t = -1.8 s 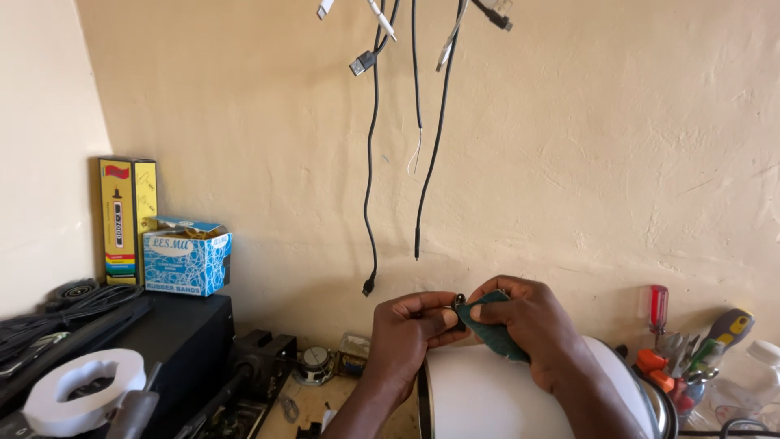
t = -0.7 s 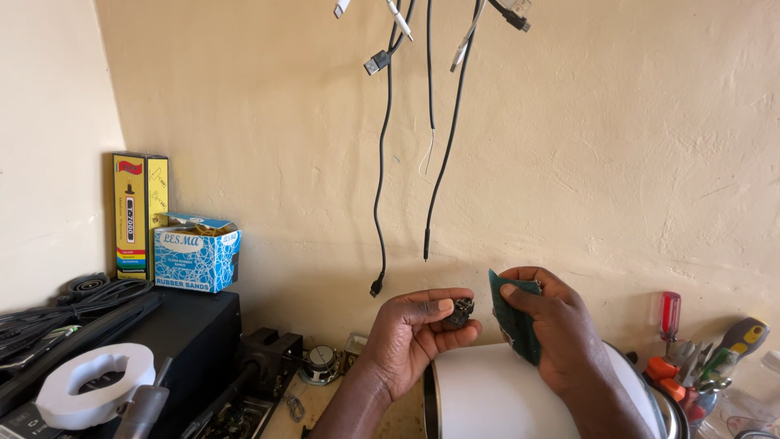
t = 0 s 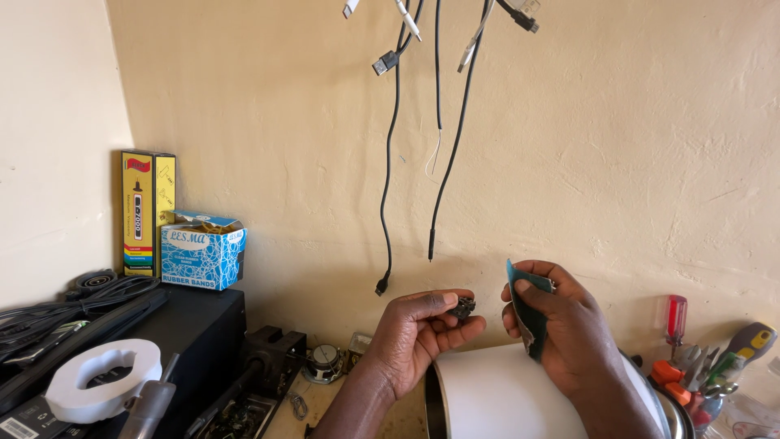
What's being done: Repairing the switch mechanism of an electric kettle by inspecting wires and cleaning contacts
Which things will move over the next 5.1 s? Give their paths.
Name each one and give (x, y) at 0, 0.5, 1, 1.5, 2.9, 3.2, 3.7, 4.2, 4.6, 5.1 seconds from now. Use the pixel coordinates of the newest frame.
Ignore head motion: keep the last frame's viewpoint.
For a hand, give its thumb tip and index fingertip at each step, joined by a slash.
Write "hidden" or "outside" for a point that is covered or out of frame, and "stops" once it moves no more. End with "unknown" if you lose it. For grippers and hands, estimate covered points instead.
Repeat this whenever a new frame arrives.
brown sandpaper with green backing: (526, 307) (531, 293) (503, 292) (492, 293) (488, 305) (495, 317) (497, 319) (498, 323) (500, 326) (503, 315)
small black kettle switch: (462, 309) (460, 312) (463, 301) (457, 298) (448, 285) (455, 289) (456, 292) (457, 297) (454, 298) (461, 298)
left hand: (452, 298)/(468, 295) (453, 303)/(473, 294) (461, 312)/(457, 285) (459, 308)/(449, 281) (449, 298)/(454, 262) (455, 305)/(458, 267) (457, 304)/(464, 270) (456, 307)/(464, 274) (448, 304)/(460, 275) (460, 307)/(468, 281)
right hand: (519, 282)/(514, 271) (522, 268)/(518, 275) (489, 311)/(506, 279) (478, 302)/(479, 275) (487, 297)/(482, 279) (493, 300)/(486, 284) (496, 302)/(488, 285) (495, 305)/(487, 290) (498, 309)/(490, 292) (495, 297)/(517, 262)

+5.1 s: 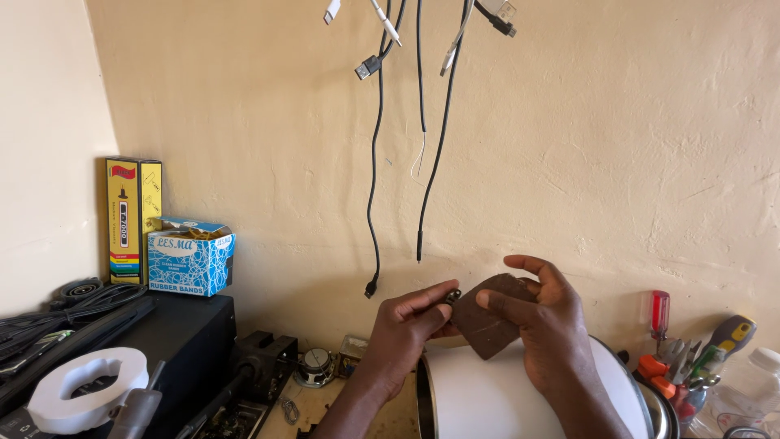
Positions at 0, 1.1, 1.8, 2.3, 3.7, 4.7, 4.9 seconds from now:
brown sandpaper with green backing: (491, 315) (495, 287) (489, 291) (490, 292) (493, 294) (494, 289) (491, 296)
right hand: (482, 297)/(504, 261) (478, 302)/(486, 304) (474, 307)/(478, 306) (477, 308)/(478, 288) (481, 308)/(484, 293) (482, 303)/(488, 294) (480, 310)/(480, 296)

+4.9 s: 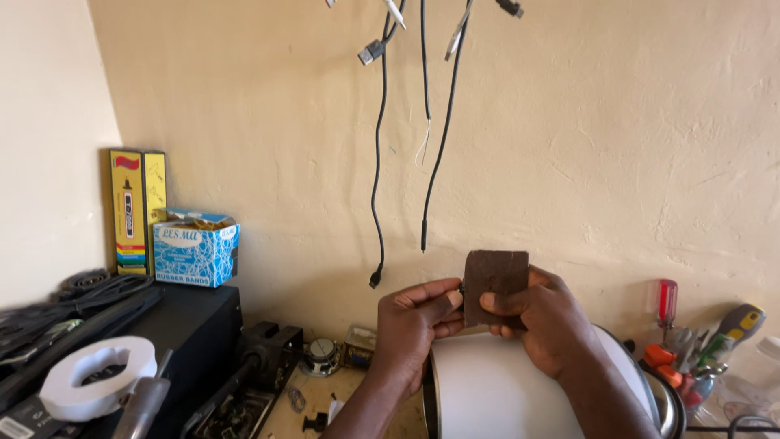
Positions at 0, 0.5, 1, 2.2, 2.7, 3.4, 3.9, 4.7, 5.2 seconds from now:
brown sandpaper with green backing: (496, 287) (498, 280) (495, 289) (499, 281) (496, 287) (495, 287) (498, 283) (508, 276) (519, 274)
right hand: (485, 301)/(485, 287) (487, 294)/(490, 284) (484, 304)/(484, 291) (490, 293)/(492, 286) (488, 302)/(490, 294) (485, 301)/(490, 296) (490, 296)/(492, 288) (495, 288)/(499, 276) (504, 277)/(512, 269)

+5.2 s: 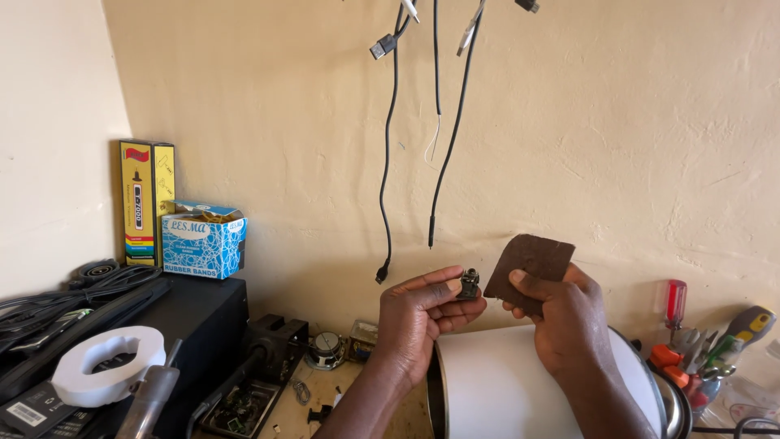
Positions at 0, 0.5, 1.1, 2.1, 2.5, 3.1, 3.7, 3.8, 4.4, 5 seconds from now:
brown sandpaper with green backing: (528, 272) (525, 273) (521, 271) (441, 300) (424, 333) (396, 387) stops
small black kettle switch: (468, 285) (462, 285) (462, 286) (386, 252) (349, 251) (413, 282) (443, 307) (447, 309) (448, 313) (434, 304)
left hand: (458, 285)/(465, 268) (447, 289)/(459, 272) (448, 287)/(460, 274) (373, 256)/(380, 230) (335, 253)/(352, 233) (399, 270)/(416, 270) (437, 292)/(441, 288) (444, 293)/(447, 289) (445, 297)/(449, 293) (422, 278)/(429, 279)
right hand: (512, 275)/(520, 267) (510, 278)/(515, 265) (507, 278)/(511, 262) (448, 312)/(437, 293) (405, 393)/(383, 343) (459, 300)/(443, 304) (451, 300)/(431, 296) (451, 301)/(433, 299) (453, 307)/(433, 307) (449, 310)/(434, 282)

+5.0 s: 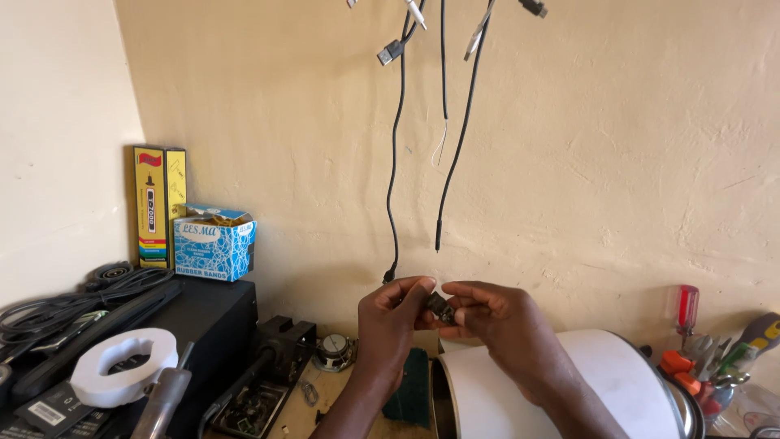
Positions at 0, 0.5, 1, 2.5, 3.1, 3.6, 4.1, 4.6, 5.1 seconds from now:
small black kettle switch: (441, 307) (501, 290) (551, 272) hidden hidden hidden (595, 329) (598, 305) (548, 333)
white electric kettle: (548, 390) (548, 390) (560, 398) (512, 378) (507, 377) (515, 378) (520, 384) (486, 361) (486, 361)
left hand: (430, 282)/(436, 282) (455, 296)/(457, 324) (501, 402)/(477, 412) (500, 295)/(510, 320) (498, 299)/(510, 321) (502, 302)/(514, 323) (516, 319)/(518, 287) outside (527, 438)/(510, 396)
right hand: (456, 313)/(441, 285) (503, 311)/(494, 264) (550, 293)/(551, 251) (510, 393)/(532, 332) (525, 388)/(530, 343) (521, 399)/(529, 343) (588, 369)/(601, 310) (586, 339)/(617, 295) (554, 361)/(568, 337)

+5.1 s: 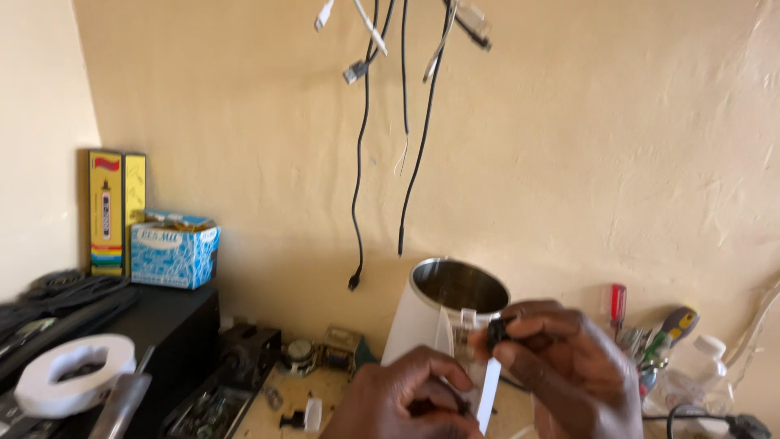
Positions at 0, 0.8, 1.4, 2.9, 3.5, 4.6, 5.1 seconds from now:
small black kettle switch: (497, 334) (549, 405) (473, 346) (468, 364) (467, 364) (456, 367) (440, 369)
left hand: (480, 432)/(465, 394) (453, 432)/(451, 414) (464, 414)/(455, 394) (456, 409)/(458, 397) (458, 408)/(458, 398) (454, 403)/(440, 386) (442, 404)/(442, 334)
right hand: (503, 359)/(514, 337) (557, 417)/(526, 385) (470, 363)/(466, 312) (466, 375)/(468, 337) (467, 376)/(469, 338) (485, 412)/(481, 382) (461, 408)/(462, 398)

